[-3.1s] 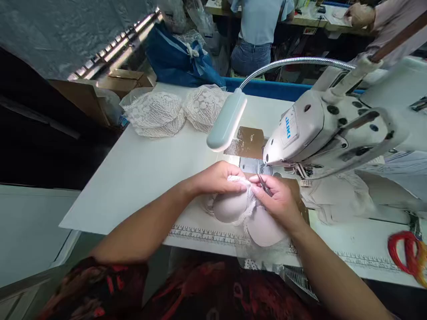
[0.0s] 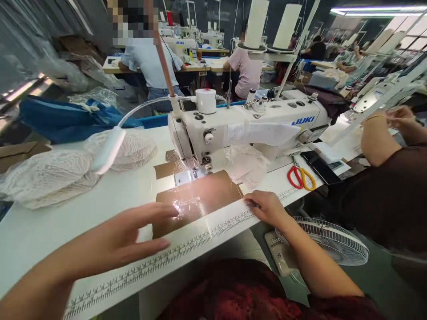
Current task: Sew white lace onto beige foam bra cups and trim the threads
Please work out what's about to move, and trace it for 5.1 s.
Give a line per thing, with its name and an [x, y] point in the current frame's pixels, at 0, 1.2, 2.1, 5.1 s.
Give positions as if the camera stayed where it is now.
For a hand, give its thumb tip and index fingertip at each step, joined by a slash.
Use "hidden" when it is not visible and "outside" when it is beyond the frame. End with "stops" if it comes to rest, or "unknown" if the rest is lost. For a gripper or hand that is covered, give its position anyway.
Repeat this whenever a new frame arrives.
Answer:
foam bra cup with white lace: hidden [273, 178] [176, 248] [179, 227]
left hand: [180, 240]/[196, 214] [250, 188]/[262, 180] [174, 235]/[173, 215] [173, 223]/[178, 222]

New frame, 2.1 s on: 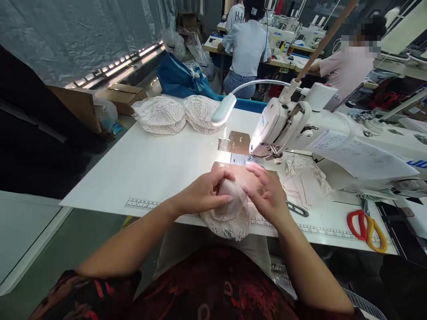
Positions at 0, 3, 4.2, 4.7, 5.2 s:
foam bra cup with white lace: [228, 210] [234, 196] [226, 198] [228, 198] [232, 198]
left hand: [230, 199]/[233, 183] [226, 189]/[229, 191] [230, 203]/[226, 201] [234, 191]/[231, 194] [237, 183]/[234, 192]
right hand: [245, 190]/[243, 172] [244, 195]/[250, 203] [234, 194]/[235, 198] [235, 189]/[237, 196] [241, 187]/[239, 181]

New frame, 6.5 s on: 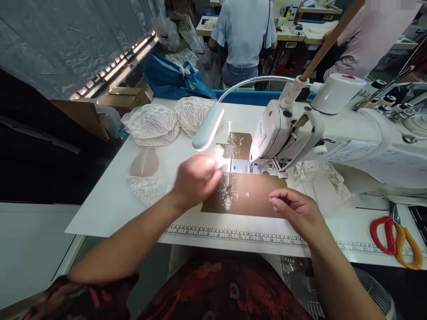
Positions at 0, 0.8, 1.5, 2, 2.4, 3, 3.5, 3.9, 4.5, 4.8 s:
foam bra cup with white lace: [237, 215] [234, 194] [233, 178] [232, 174] [233, 172] [210, 184] [208, 186] [174, 179] stops
foam bra cup with white lace: [146, 174] [146, 174] [146, 174] [146, 174] [146, 174] [141, 189] [257, 238] [251, 237] [240, 235] [241, 220]
left hand: [222, 168]/[216, 178] [249, 188]/[251, 185] [247, 176]/[250, 171] [245, 173]/[250, 169] [240, 176]/[243, 164] [128, 173]/[131, 174] [216, 196]/[217, 186] [213, 222]/[218, 187] [235, 260]/[247, 196] [229, 225]/[236, 208]
right hand: [274, 200]/[270, 198] [262, 192]/[250, 184] [262, 185]/[250, 175] [262, 186]/[250, 176] [261, 186]/[250, 177] [256, 192]/[245, 182] [252, 223]/[246, 214] unknown

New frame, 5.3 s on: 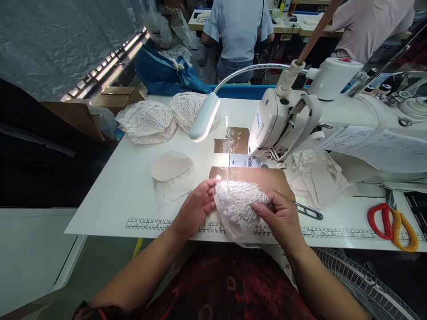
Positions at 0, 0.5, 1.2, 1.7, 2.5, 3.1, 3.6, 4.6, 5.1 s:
foam bra cup with white lace: [240, 210] [239, 219] [240, 220] [245, 229] [236, 194] [232, 178] [231, 166] [230, 175] [235, 201]
left hand: [214, 189]/[224, 184] [244, 218]/[240, 211] [246, 206]/[243, 213] [247, 214]/[241, 221] [218, 159]/[213, 169] [251, 179]/[250, 182] [247, 170]/[251, 167] [237, 183]/[246, 181] [237, 178]/[238, 177]
right hand: [251, 205]/[254, 209] [247, 204]/[249, 210] [247, 203]/[252, 211] [251, 212]/[251, 212] [278, 189]/[273, 185] [258, 183]/[249, 180] [258, 178]/[248, 170] [262, 182]/[250, 175] [257, 186]/[248, 186]

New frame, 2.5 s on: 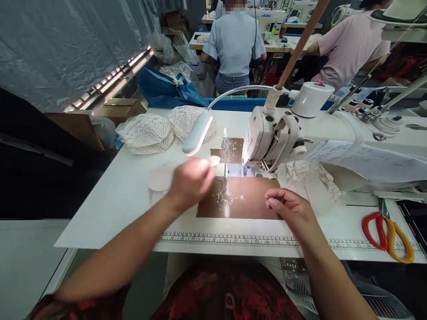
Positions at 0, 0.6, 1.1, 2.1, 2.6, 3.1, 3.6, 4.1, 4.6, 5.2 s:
foam bra cup with white lace: [232, 204] [228, 188] [227, 176] [225, 185] [231, 212] [230, 206] [232, 210] [227, 197] [228, 189] [227, 189]
left hand: [212, 170]/[208, 180] [245, 189]/[244, 193] [242, 181]/[246, 177] [232, 193]/[241, 191] [232, 189]/[233, 188] [224, 173]/[221, 175] [241, 195]/[246, 187] [236, 184]/[244, 177] [234, 187]/[239, 181] [234, 187]/[233, 190]
right hand: [271, 200]/[267, 196] [253, 193]/[244, 190] [253, 188]/[243, 180] [257, 192]/[245, 185] [252, 196]/[243, 196] [255, 195]/[245, 196] [259, 194]/[247, 186] [254, 189]/[245, 180] [259, 190]/[249, 184] [254, 193]/[244, 189]

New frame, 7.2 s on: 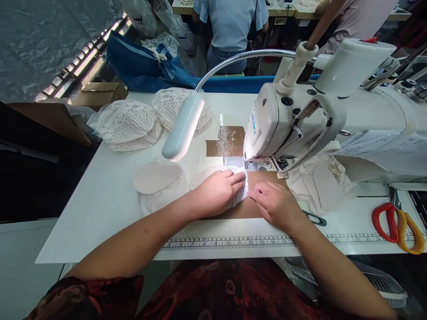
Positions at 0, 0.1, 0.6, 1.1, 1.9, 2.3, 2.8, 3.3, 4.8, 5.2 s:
foam bra cup with white lace: [223, 187] [224, 186] [222, 170] [221, 168] [224, 188] [225, 189] [225, 188] [225, 187] [224, 168] [224, 167]
left hand: [236, 193]/[245, 184] [235, 192]/[245, 183] [234, 174]/[244, 169] [235, 172]/[244, 169] [236, 177]/[237, 173] [242, 179]/[245, 174] [238, 179]/[240, 175] [239, 185]/[246, 178] [239, 177]/[243, 170] [239, 186]/[242, 182]
right hand: [259, 197]/[250, 197] [259, 195]/[250, 196] [259, 185]/[247, 178] [258, 185]/[246, 173] [257, 183]/[247, 175] [256, 186]/[246, 183] [252, 201]/[242, 201] [259, 188]/[247, 182] [258, 182]/[245, 172] [257, 183]/[246, 175]

